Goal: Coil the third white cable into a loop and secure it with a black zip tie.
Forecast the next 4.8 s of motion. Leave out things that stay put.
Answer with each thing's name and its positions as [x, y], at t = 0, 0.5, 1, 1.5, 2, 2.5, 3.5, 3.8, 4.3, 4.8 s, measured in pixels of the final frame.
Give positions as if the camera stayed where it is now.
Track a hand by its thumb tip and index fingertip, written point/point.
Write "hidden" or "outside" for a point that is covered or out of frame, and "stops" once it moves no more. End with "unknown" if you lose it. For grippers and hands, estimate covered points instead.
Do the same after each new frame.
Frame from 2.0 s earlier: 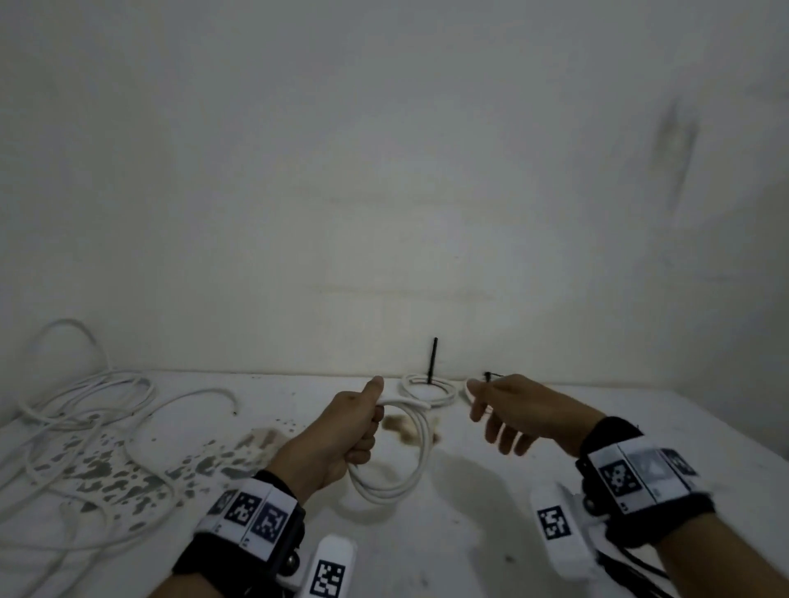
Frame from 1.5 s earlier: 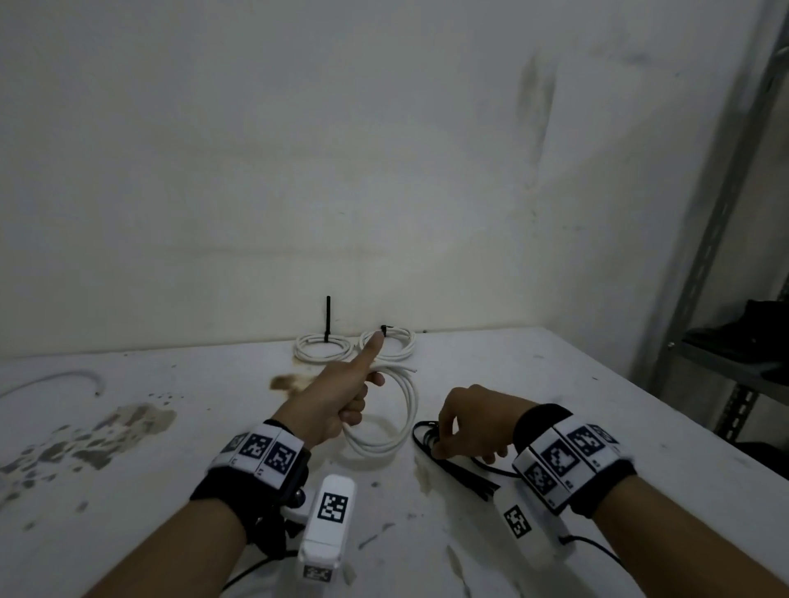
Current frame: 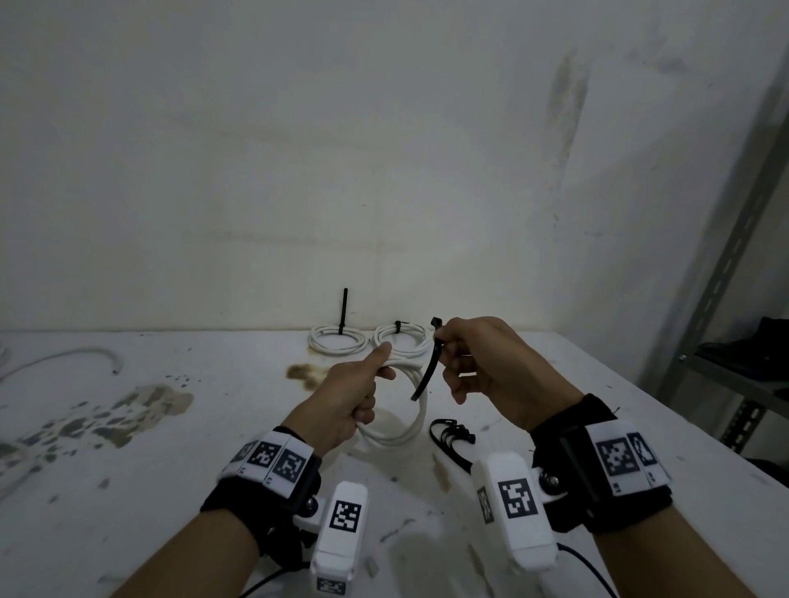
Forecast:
white cable (third): [393, 404] [361, 402] [217, 378] [162, 366] [162, 368] [161, 377] [164, 367] [166, 363] [190, 368] [191, 363]
black zip tie: [430, 361] [371, 341] [210, 321] [177, 312] [190, 300] [189, 308] [187, 313] [185, 301] [189, 293] [197, 305]
left hand: [390, 343]/[391, 377] [349, 328]/[359, 373] [211, 310]/[226, 319] [163, 303]/[174, 305] [178, 304]/[189, 301] [175, 315]/[187, 308] [183, 297]/[199, 302] [163, 290]/[182, 309] [177, 296]/[182, 336] [167, 280]/[186, 323]
right hand: [439, 336]/[438, 352] [371, 351]/[369, 351] [225, 337]/[221, 335] [192, 295]/[185, 295] [205, 287]/[193, 270] [208, 296]/[196, 276] [192, 286]/[190, 288] [210, 277]/[203, 281] [215, 246]/[206, 255] [143, 264]/[169, 233]

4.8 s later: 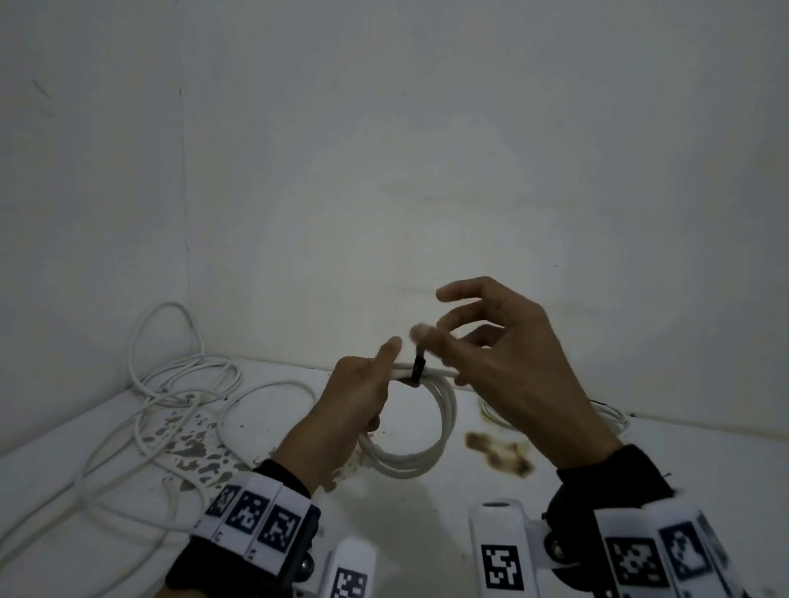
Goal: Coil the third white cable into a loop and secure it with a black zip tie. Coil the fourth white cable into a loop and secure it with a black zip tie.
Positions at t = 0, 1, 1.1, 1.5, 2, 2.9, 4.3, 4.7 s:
white cable (third): [411, 424] [419, 408] [415, 409] [401, 413] [414, 430] [453, 399] [445, 404] [445, 404]
black zip tie: [419, 365] [435, 361] [428, 360] [410, 365] [425, 387] [464, 372] stops
white cable (fourth): [221, 428] [221, 428] [221, 428] [221, 428] [221, 428] [221, 428] [190, 526] [195, 448]
left hand: [396, 337]/[409, 381] [387, 357]/[408, 377] [381, 353]/[401, 383] [367, 368]/[371, 394] [377, 387]/[395, 411] [433, 405]/[435, 403] [51, 551]/[96, 490] [131, 453]/[127, 473]
right hand: [418, 329]/[438, 299] [452, 390]/[451, 381] [445, 391]/[446, 379] [428, 402]/[434, 392] [438, 452]/[442, 421] [474, 413]/[473, 409] [123, 576]/[156, 534] [127, 394]/[145, 429]

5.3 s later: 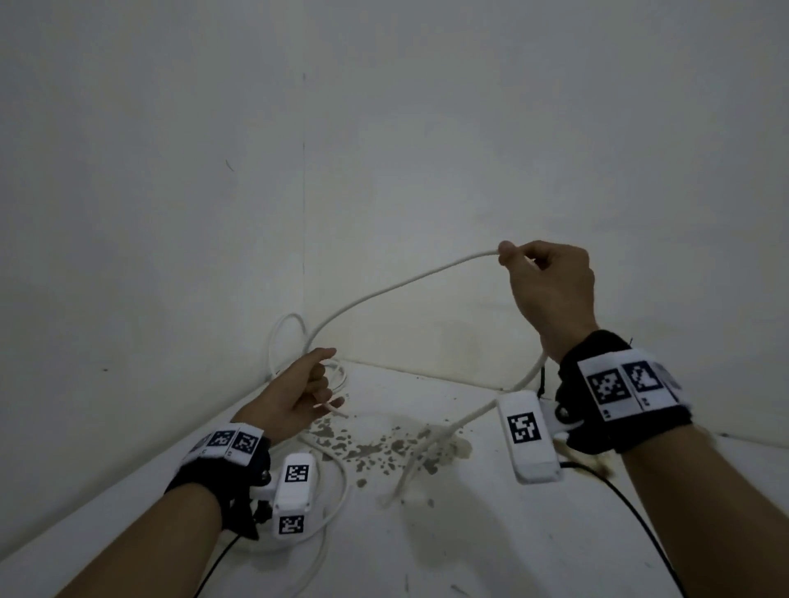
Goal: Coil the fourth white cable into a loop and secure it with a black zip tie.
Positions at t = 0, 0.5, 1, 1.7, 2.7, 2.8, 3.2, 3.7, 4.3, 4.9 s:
white cable (fourth): [394, 287] [419, 398] [461, 418] [480, 435] [494, 416] [493, 412] [495, 413] [505, 413] [486, 406] [504, 402]
left hand: [336, 350]/[305, 374] [426, 349]/[419, 358] [523, 380]/[528, 388] [491, 391]/[504, 370] [480, 352]/[473, 375] [474, 346]/[465, 372] [481, 345]/[508, 381] [497, 343]/[504, 390] [484, 342]/[468, 371] [505, 349]/[487, 378]
right hand: [505, 237]/[499, 262] [512, 364]/[533, 391] [549, 377]/[564, 400] [515, 411]/[520, 405] [545, 386]/[532, 380] [537, 392]/[523, 380] [532, 362]/[536, 384] [542, 347]/[538, 372] [519, 400]/[523, 369] [533, 373]/[536, 376]

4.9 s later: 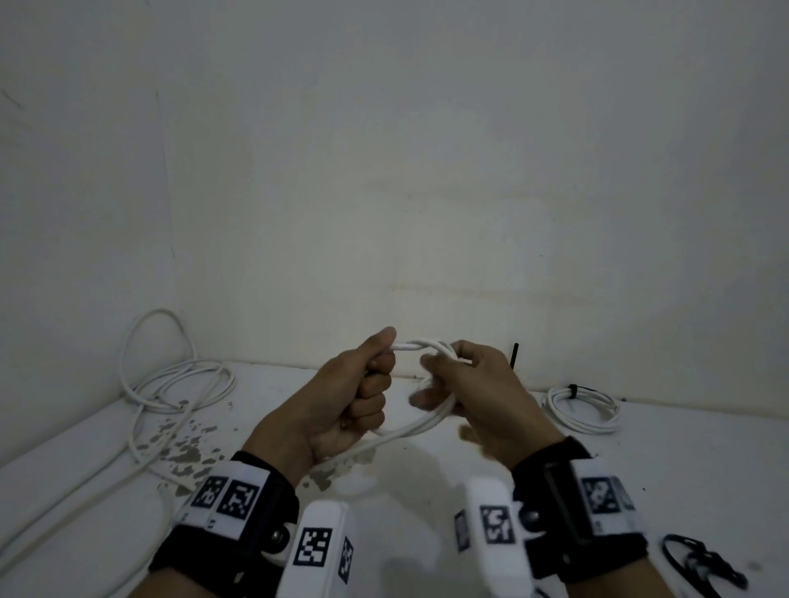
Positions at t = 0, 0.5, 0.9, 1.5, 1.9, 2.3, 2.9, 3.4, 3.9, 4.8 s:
white cable (fourth): [417, 392] [389, 379] [373, 383] [335, 377] [321, 377] [283, 376] [308, 360] [356, 397] [379, 401] [401, 388]
left hand: [393, 329]/[370, 367] [342, 327]/[330, 363] [326, 329]/[313, 366] [288, 331]/[279, 366] [271, 337]/[264, 372] [235, 342]/[223, 375] [234, 320]/[249, 343] [352, 324]/[354, 360] [374, 333]/[393, 371] [377, 328]/[367, 358]
right hand: [431, 356]/[434, 359] [438, 324]/[471, 368] [457, 336]/[483, 358] [454, 328]/[469, 354] [484, 308]/[473, 313] [438, 329]/[456, 352] [356, 403]/[348, 415] [347, 388]/[359, 418] [386, 347]/[381, 384] [416, 339]/[418, 376]

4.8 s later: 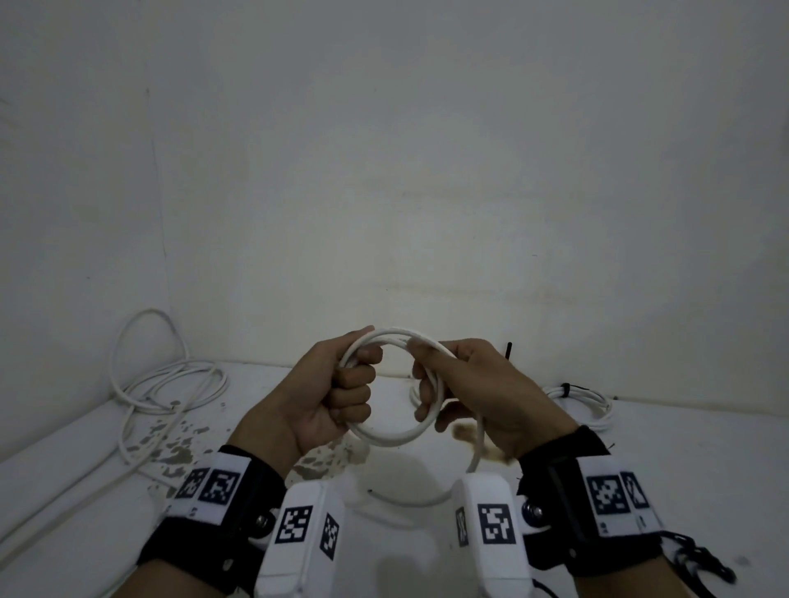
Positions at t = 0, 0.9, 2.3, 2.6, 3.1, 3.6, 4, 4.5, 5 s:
white cable (fourth): [394, 387] [388, 389] [370, 369] [342, 375] [331, 359] [354, 363] [364, 354] [389, 424] [388, 435]
left hand: [370, 328]/[360, 357] [372, 320]/[332, 357] [314, 304]/[317, 356] [307, 332]/[288, 364] [281, 332]/[279, 353] [312, 308]/[338, 339] [337, 318]/[350, 344] [367, 322]/[375, 380] [380, 323]/[380, 391]
right hand: [409, 338]/[411, 375] [426, 379]/[425, 379] [426, 393]/[417, 358] [482, 369]/[450, 359] [417, 343]/[399, 351] [341, 401]/[350, 410] [352, 386]/[390, 410] [376, 369]/[362, 347] [382, 381]/[387, 380]

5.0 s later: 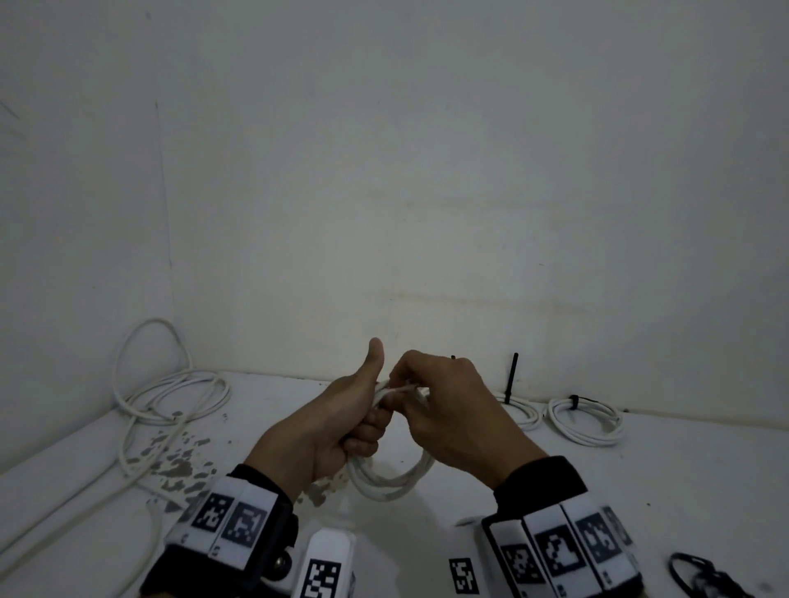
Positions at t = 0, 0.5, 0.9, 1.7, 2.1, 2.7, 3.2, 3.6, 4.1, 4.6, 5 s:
white cable (fourth): [391, 450] [384, 443] [395, 458] [409, 440] [492, 483] [640, 528] [693, 556] [675, 549] [551, 506] [413, 435] [407, 442]
black zip tie: hidden hidden hidden hidden hidden hidden outside [749, 514] [556, 433] [409, 390] [428, 376]
left hand: [383, 334]/[383, 404] [389, 346]/[389, 411] [386, 335]/[395, 426] [397, 379]/[389, 410] [475, 412]/[476, 450] [607, 446]/[623, 489] [673, 448]/[678, 514] [673, 470]/[663, 507] [533, 410]/[543, 467] [408, 372]/[407, 391] [422, 373]/[435, 389]
right hand: [385, 393]/[390, 393] [398, 390]/[414, 394] [390, 377]/[395, 407] [440, 371]/[435, 406] [622, 475]/[651, 524] outside [776, 585]/outside [769, 510]/outside [561, 452]/[566, 463] [409, 422]/[412, 409] [426, 376]/[435, 369]

